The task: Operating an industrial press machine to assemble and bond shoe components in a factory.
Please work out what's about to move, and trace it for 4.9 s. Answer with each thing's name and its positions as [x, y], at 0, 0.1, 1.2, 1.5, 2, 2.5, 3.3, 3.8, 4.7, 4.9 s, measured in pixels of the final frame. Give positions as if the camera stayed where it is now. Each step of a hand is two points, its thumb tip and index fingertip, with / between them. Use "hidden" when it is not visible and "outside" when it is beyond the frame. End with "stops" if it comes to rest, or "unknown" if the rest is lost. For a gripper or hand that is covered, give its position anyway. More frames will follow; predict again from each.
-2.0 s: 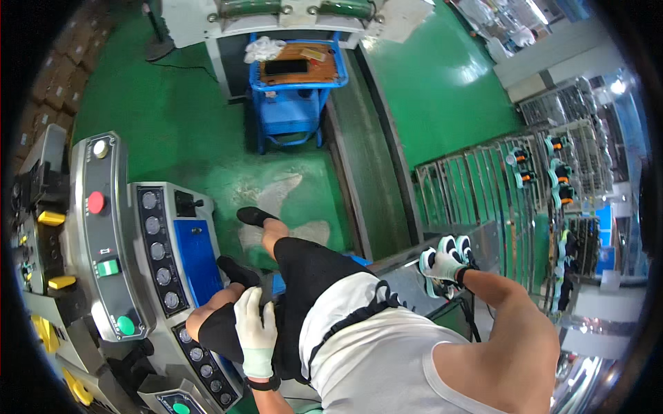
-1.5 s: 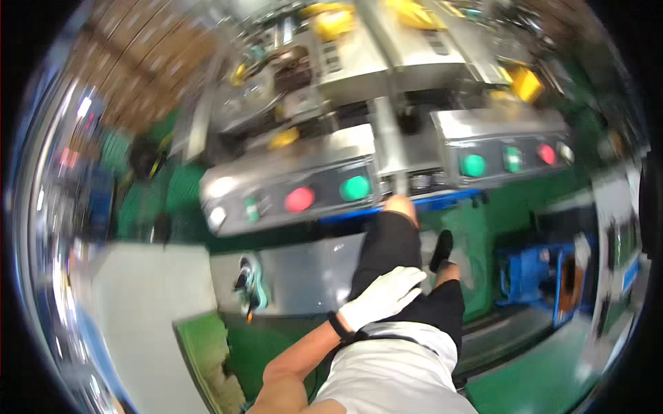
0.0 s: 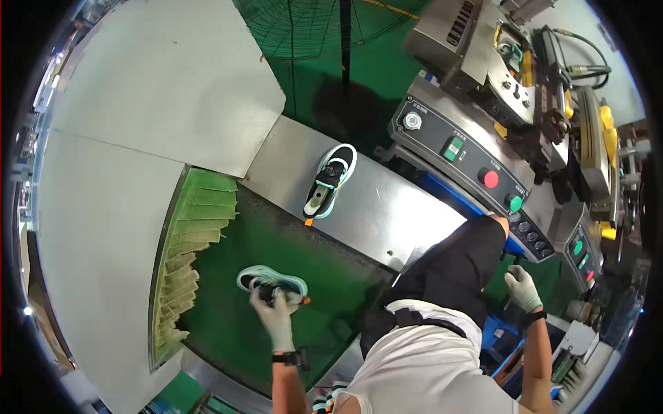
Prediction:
black and turquoise sneaker: [272, 286] [290, 279] [514, 278] [530, 280] [520, 276] [527, 261] [537, 270] [544, 256] [571, 297] [572, 306]
black and turquoise sneaker: [510, 54] [510, 54] [510, 54] [510, 54] [470, 59] [504, 101] [345, 201] [348, 198] [357, 195] [357, 195]
left hand: [271, 297]/[252, 291] [293, 287]/[274, 279] [524, 269]/[516, 259] [557, 144]/[562, 135] [485, 58]/[476, 39] [493, 105]/[489, 71] [337, 208]/[333, 186] [355, 211]/[356, 197] [531, 255]/[546, 242] [591, 231]/[604, 226]
right hand: [503, 276]/[506, 268] [499, 272]/[501, 262] [496, 281]/[497, 258] [534, 296]/[521, 270] [532, 295]/[512, 274] [537, 285]/[525, 260] [536, 288]/[532, 270] [546, 277]/[537, 257] [569, 317]/[561, 295] [570, 323]/[563, 301]

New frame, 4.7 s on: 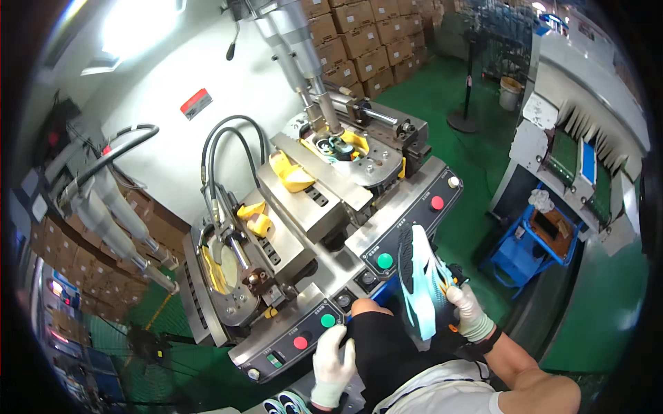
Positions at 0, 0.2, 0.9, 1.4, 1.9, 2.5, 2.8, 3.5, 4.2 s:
black and turquoise sneaker: [427, 283] [456, 255] [466, 218] [461, 226] [343, 148] [345, 157] [324, 123] stops
black and turquoise sneaker: [336, 148] [336, 148] [329, 161] [340, 160] [360, 340] [350, 332] [351, 354] [365, 354] [387, 351]
left hand: [350, 342]/[341, 329] [343, 268]/[340, 245] [319, 152]/[322, 146] [308, 154]/[314, 142] [361, 365]/[369, 351] [354, 365]/[360, 351] [353, 370]/[355, 356] [342, 345]/[349, 344] [366, 343]/[365, 342]
right hand: [448, 291]/[430, 279] [467, 273]/[448, 261] [476, 252]/[460, 251] [470, 252]/[460, 243] [345, 141]/[348, 145] [339, 158]/[349, 142] [333, 214]/[329, 184] [373, 366]/[368, 340] [390, 363]/[384, 345]

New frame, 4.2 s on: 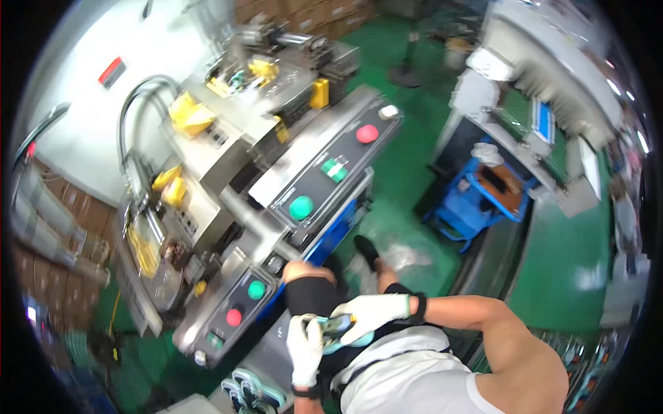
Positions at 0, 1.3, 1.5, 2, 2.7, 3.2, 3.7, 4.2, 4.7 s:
black and turquoise sneaker: outside outside outside outside outside [214, 374] [207, 284] [131, 276] [150, 231]
left hand: [312, 322]/[311, 321] [300, 376]/[290, 373] outside outside outside [190, 347]/[166, 330] [160, 324]/[147, 313] [270, 392]/[252, 393] [270, 395]/[254, 393]
right hand: [344, 343]/[333, 321] [501, 199]/[504, 193] [403, 250]/[398, 238] [368, 255]/[360, 244] outside/[273, 410] [276, 357]/[263, 341] [296, 293]/[282, 274] [141, 249]/[151, 247] [153, 222]/[158, 214]

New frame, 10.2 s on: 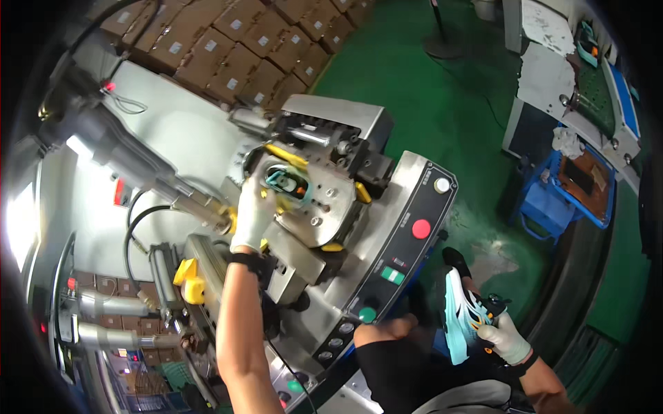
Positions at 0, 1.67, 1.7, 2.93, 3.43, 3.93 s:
black and turquoise sneaker: [287, 184] [339, 392] [337, 392] [535, 375] hidden hidden
black and turquoise sneaker: [471, 316] [288, 177] [290, 178] [253, 177] stops
left hand: [271, 187]/[261, 168] outside/[380, 405] outside/[379, 406] [503, 384]/[515, 364] unknown
right hand: [476, 331]/[474, 289] [284, 183]/[294, 167] [286, 180]/[298, 164] [519, 362]/[528, 330] unknown

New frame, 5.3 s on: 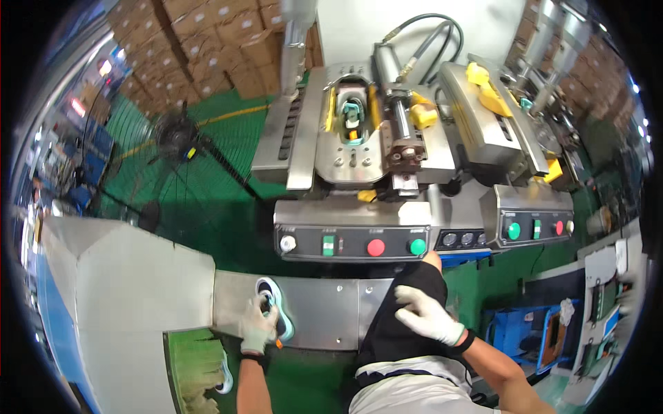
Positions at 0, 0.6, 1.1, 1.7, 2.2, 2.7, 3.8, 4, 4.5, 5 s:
black and turquoise sneaker: [273, 309] [505, 315] [609, 314] hidden hidden hidden [620, 291] stops
black and turquoise sneaker: [225, 375] [225, 375] [225, 375] [225, 375] [225, 364] [222, 376] [335, 337] [371, 324] [335, 312] [277, 326]
left hand: [275, 309]/[263, 302] [480, 320]/[484, 302] [419, 294]/[417, 289] [361, 302]/[358, 296] [216, 358]/[198, 356] [228, 367]/[212, 364] [334, 348]/[327, 324] [364, 339]/[366, 310] [330, 326]/[310, 310] [282, 334]/[264, 333]
right hand: [398, 316]/[398, 292] [495, 333]/[500, 317] [602, 294]/[605, 295] [522, 302]/[526, 296] [481, 280]/[483, 262] [441, 296]/[441, 272] [345, 351]/[329, 317] [374, 339]/[365, 299] [401, 258]/[409, 221] [418, 293]/[421, 263]

